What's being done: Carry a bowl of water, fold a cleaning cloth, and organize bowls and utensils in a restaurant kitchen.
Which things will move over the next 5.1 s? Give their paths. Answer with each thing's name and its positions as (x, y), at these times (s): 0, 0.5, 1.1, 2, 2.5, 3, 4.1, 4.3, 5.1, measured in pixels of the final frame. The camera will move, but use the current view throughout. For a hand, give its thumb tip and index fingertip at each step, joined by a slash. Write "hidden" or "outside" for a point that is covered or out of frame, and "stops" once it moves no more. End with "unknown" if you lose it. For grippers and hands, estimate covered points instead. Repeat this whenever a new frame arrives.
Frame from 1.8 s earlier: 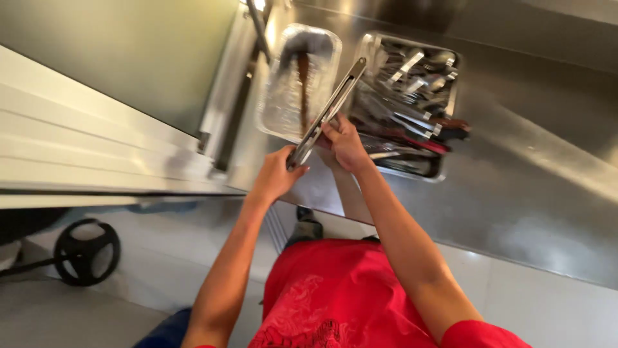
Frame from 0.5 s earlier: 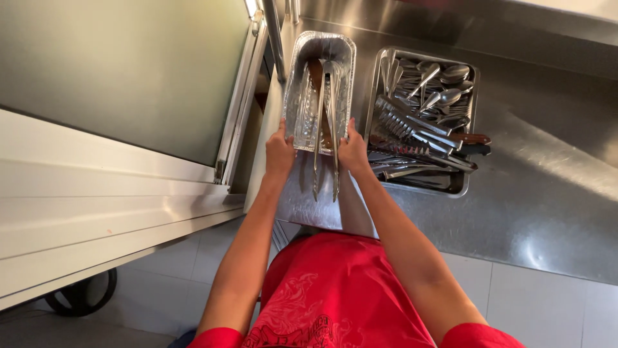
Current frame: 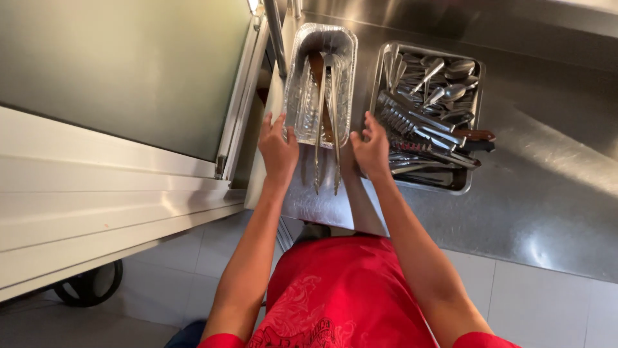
metal tongs: (327, 121) (327, 121) (327, 121) (327, 121) (332, 124) (345, 116) (374, 125) (388, 131) (426, 111)
aluminium foil tray: (321, 85) (321, 85) (321, 85) (321, 85) (326, 93) (340, 86) stops
left hand: (291, 127)/(283, 111) (410, 141)/(403, 121) (378, 150)/(357, 138) (366, 141)/(363, 126) (295, 139)/(285, 118) (310, 133)/(299, 110) (391, 116)/(350, 92) (398, 119)/(379, 107) (423, 142)/(416, 129)
right hand: (353, 134)/(368, 112) (480, 151)/(498, 139) (467, 155)/(468, 147) (431, 152)/(437, 136) (346, 149)/(352, 135) (341, 136)/(359, 127) (394, 165)/(397, 151) (407, 174)/(409, 156) (435, 172)/(440, 170)

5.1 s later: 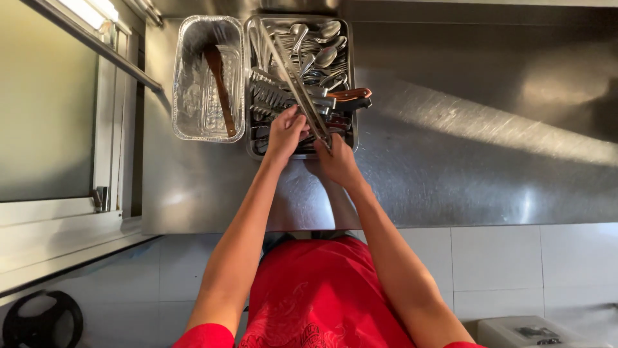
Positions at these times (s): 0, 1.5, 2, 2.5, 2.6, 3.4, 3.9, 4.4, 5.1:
aluminium foil tray: (209, 79) (210, 83) (192, 82) stops
steel tray of cutlery: (300, 87) (300, 87) (300, 87) (300, 87) (300, 87) (300, 84) (300, 87) (298, 101) (298, 101)
left hand: (302, 117)/(298, 105) (208, 142)/(186, 125) (189, 147)/(168, 127) (245, 125)/(246, 111) (258, 135)/(259, 117) (251, 151)/(242, 127) (251, 154)/(242, 130) (253, 173)/(253, 163) (429, 246)/(442, 235)
right hand: (316, 144)/(324, 141) (240, 134)/(243, 115) (222, 141)/(231, 121) (302, 111)/(302, 101) (337, 110)/(337, 102) (353, 138)/(355, 125) (353, 143)/(355, 138) (363, 161)/(362, 147) (464, 283)/(470, 269)

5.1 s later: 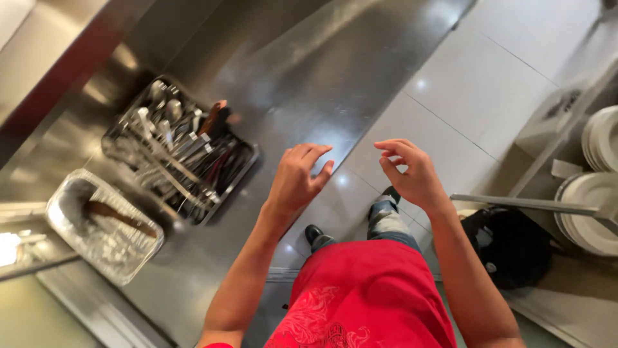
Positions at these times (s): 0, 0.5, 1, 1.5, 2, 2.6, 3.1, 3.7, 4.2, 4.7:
left hand: (330, 164)/(329, 148) (564, 123)/(569, 102) (581, 139)/(589, 118) (567, 131)/(577, 114) outside outside outside outside outside outside
right hand: (382, 160)/(375, 147) (597, 145)/(601, 129) outside outside outside outside outside outside outside outside

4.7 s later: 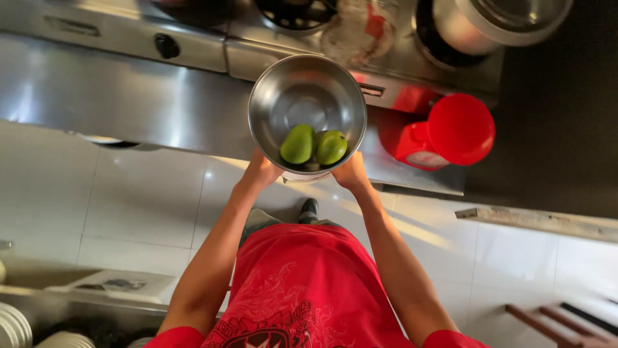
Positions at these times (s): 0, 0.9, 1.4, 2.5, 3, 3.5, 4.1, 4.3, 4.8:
white kitchen scale with steel bowl of green mangoes: (307, 118) (101, 128) outside outside outside outside outside outside outside
left hand: (294, 155)/(293, 140) (115, 180)/(104, 166) outside outside outside outside outside outside outside
right hand: (324, 156)/(322, 142) (143, 166)/(145, 154) (19, 150)/(8, 130) outside outside outside outside outside outside

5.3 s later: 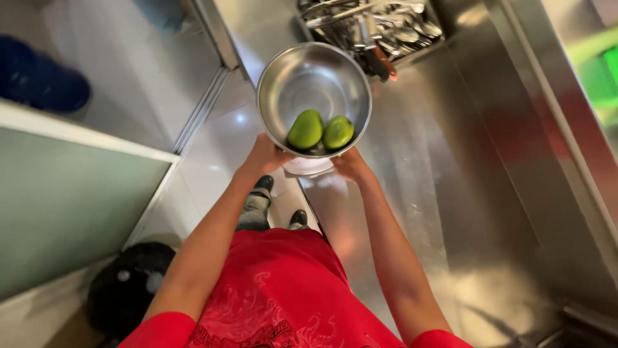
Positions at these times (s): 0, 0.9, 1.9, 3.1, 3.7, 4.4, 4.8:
white kitchen scale with steel bowl of green mangoes: (314, 104) (257, 4) outside outside outside hidden hidden
left hand: (297, 154)/(295, 144) (260, 71)/(255, 61) outside outside (271, 30)/(268, 30) (257, 185)/(273, 192) (296, 258)/(309, 267)
right hand: (326, 154)/(322, 143) (280, 68)/(288, 50) outside outside (287, 33)/(300, 23) (232, 216)/(245, 227) (261, 277)/(271, 289)

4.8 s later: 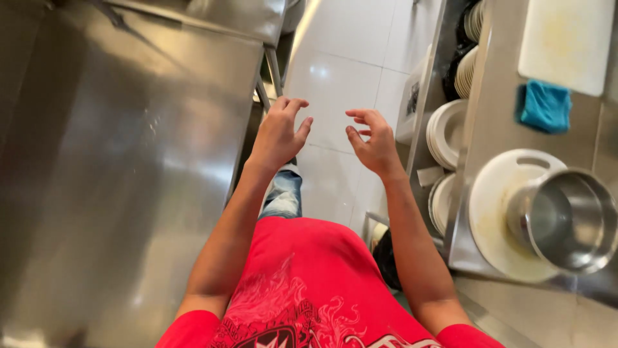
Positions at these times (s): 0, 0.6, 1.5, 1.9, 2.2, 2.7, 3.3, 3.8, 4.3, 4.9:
left hand: (309, 120)/(305, 105) outside outside outside outside outside outside outside outside outside
right hand: (348, 128)/(348, 112) outside outside outside outside outside outside outside outside outside

